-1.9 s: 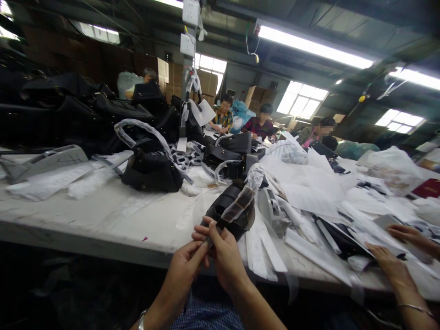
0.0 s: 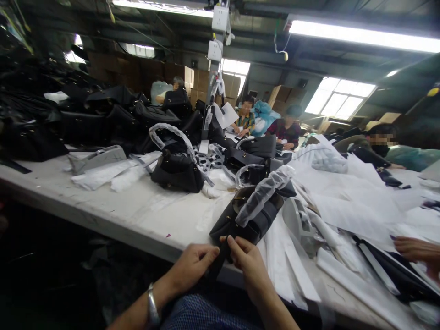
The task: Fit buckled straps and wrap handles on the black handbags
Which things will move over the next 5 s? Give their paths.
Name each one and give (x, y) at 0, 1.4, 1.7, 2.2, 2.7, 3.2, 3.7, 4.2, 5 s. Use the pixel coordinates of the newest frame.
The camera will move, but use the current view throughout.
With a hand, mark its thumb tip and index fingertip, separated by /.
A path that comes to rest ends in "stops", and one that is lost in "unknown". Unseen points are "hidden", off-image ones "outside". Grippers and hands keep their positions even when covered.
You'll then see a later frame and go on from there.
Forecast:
clear plastic strap sleeve: hidden hidden hidden hidden (168, 264) (167, 279) (172, 273) (171, 277) (172, 268)
left hand: (214, 239)/(217, 253) (180, 193)/(177, 192) (181, 195)/(179, 192) (186, 197)/(184, 189) (179, 257)/(179, 242) (179, 267)/(180, 247) (182, 266)/(182, 247) (185, 258)/(184, 243) (183, 264)/(182, 245)
right hand: (228, 238)/(220, 244) (226, 239)/(218, 243) (225, 238)/(218, 244) (223, 242)/(217, 244) (224, 234)/(220, 231) (222, 231)/(220, 227) (222, 231)/(220, 227) (222, 233)/(219, 229) (225, 231)/(224, 227)

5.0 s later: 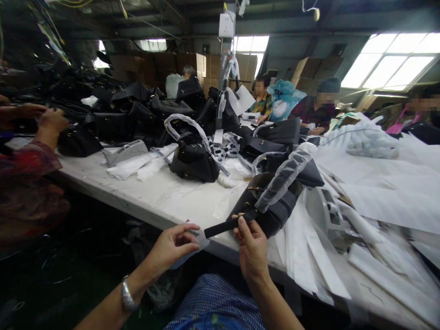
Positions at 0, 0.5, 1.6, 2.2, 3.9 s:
black handbag with wrapped handle: (268, 204) (266, 204) (267, 203) (268, 203) (270, 213)
clear plastic strap sleeve: (190, 249) (189, 258) (233, 226) (241, 224) (242, 225)
left hand: (200, 247)/(199, 230) (203, 240)/(202, 228) (239, 223)/(238, 222) (241, 237)/(250, 232) (245, 235)/(236, 230)
right hand: (240, 219)/(239, 215) (236, 221)/(233, 217) (250, 216)/(245, 232) (254, 215)/(247, 228) (356, 240)/(357, 246)

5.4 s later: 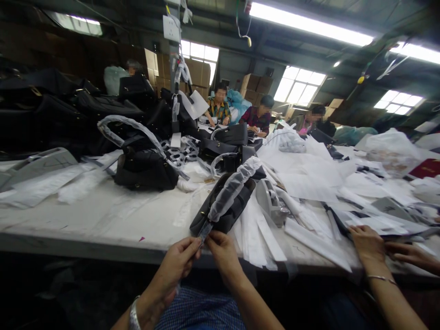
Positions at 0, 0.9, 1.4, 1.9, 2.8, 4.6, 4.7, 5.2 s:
black handbag with wrapped handle: (221, 205) (219, 207) (221, 209) (221, 207) (217, 207) (235, 189) (235, 190) (245, 214)
clear plastic strap sleeve: (203, 236) (196, 240) (201, 243) (202, 244) (197, 245) hidden hidden (240, 246)
coiled plastic-wrapped buckled strap: hidden hidden hidden hidden hidden (205, 138) (210, 142) (223, 157)
left hand: (203, 237)/(198, 254) (200, 240)/(198, 255) (200, 242)/(201, 250) (204, 245)/(201, 259) (200, 241)/(199, 256) (210, 136)/(200, 143) (215, 136)/(206, 146) (236, 152)/(231, 166)
right hand: (202, 234)/(198, 236) (199, 256)/(194, 238) (210, 239)/(206, 240) (197, 236)/(194, 239) (203, 237)/(193, 237) (251, 167)/(238, 170) (254, 160)/(240, 165) (245, 153)/(238, 158)

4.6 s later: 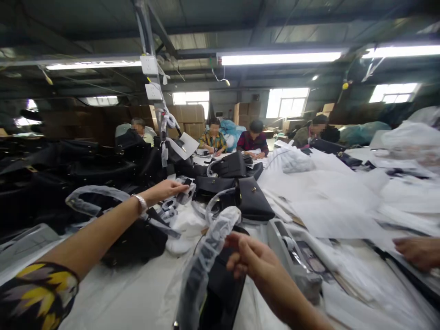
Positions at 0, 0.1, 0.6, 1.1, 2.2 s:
black handbag with wrapped handle: (219, 289) (213, 303) outside outside outside
coiled plastic-wrapped buckled strap: (186, 191) (188, 198) (194, 234) (204, 238) (171, 249)
left hand: (191, 187)/(182, 196) (193, 190)/(185, 202) (207, 227)/(211, 239) (210, 221)/(206, 235) (181, 244)/(184, 256)
right hand: (239, 239)/(225, 239) (238, 231)/(224, 236) (214, 240)/(209, 242) (216, 239)/(205, 252) (187, 244)/(176, 228)

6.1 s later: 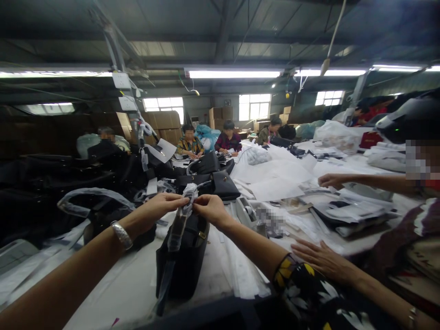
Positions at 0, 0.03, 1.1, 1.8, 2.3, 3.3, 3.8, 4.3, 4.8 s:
black handbag with wrapped handle: (183, 254) (183, 254) (180, 258) (178, 260) (177, 265) (192, 271) (191, 261) (182, 246) (184, 250)
coiled plastic-wrapped buckled strap: (188, 198) (188, 198) (188, 195) (186, 198) (188, 201) (193, 198) (182, 200) stops
small paper strip: hidden hidden (174, 196) (182, 203) (182, 207) (183, 201) (177, 198) stops
left hand: (191, 200)/(193, 206) (191, 199)/(193, 206) (183, 203)/(176, 191) (186, 207)/(184, 204) (183, 211)/(185, 211) (183, 210)/(184, 194) (179, 199)/(173, 192) (181, 199)/(172, 195) (180, 200)/(174, 196)
right hand: (187, 206)/(191, 206) (186, 204)/(190, 205) (183, 199)/(183, 204) (192, 206)/(188, 203) (186, 206)/(188, 207) (186, 203)/(185, 200) (204, 203)/(203, 205) (253, 211)/(255, 217) (262, 232)/(265, 237)

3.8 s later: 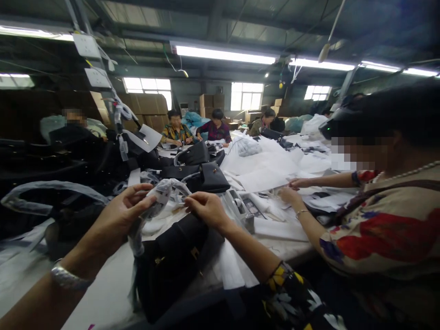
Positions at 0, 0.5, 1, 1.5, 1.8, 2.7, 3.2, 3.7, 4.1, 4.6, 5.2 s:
black handbag with wrapped handle: (173, 266) (162, 251) (165, 254) (153, 270) (152, 271) (153, 273) (149, 279) (150, 279) (150, 277) (162, 257) (158, 263)
coiled plastic-wrapped buckled strap: (164, 197) (161, 198) (164, 198) (172, 196) (173, 194) (174, 197) (173, 198) (174, 201) (172, 202) (171, 204) (167, 203)
small paper strip: (158, 194) (158, 195) (160, 195) (169, 202) (165, 201) (166, 206) (164, 207) (165, 210) (164, 210) (163, 213) (159, 204)
left hand: (159, 196)/(153, 188) (162, 196)/(153, 191) (161, 197)/(154, 192) (166, 202)/(162, 196) (164, 205)/(162, 198) (167, 211)/(165, 202) (164, 214)/(163, 203) (164, 217)/(164, 207) (162, 216)/(163, 205) (164, 216)/(162, 206) (157, 205)/(159, 199)
right hand: (190, 199)/(189, 201) (243, 206)/(244, 211) (251, 226)/(253, 231) (186, 210)/(185, 216) (168, 203)/(174, 215) (178, 210)/(171, 216) (174, 212)/(167, 215) (168, 216)/(166, 209) (167, 214)/(167, 208) (186, 207)/(183, 201) (207, 179)/(206, 180)

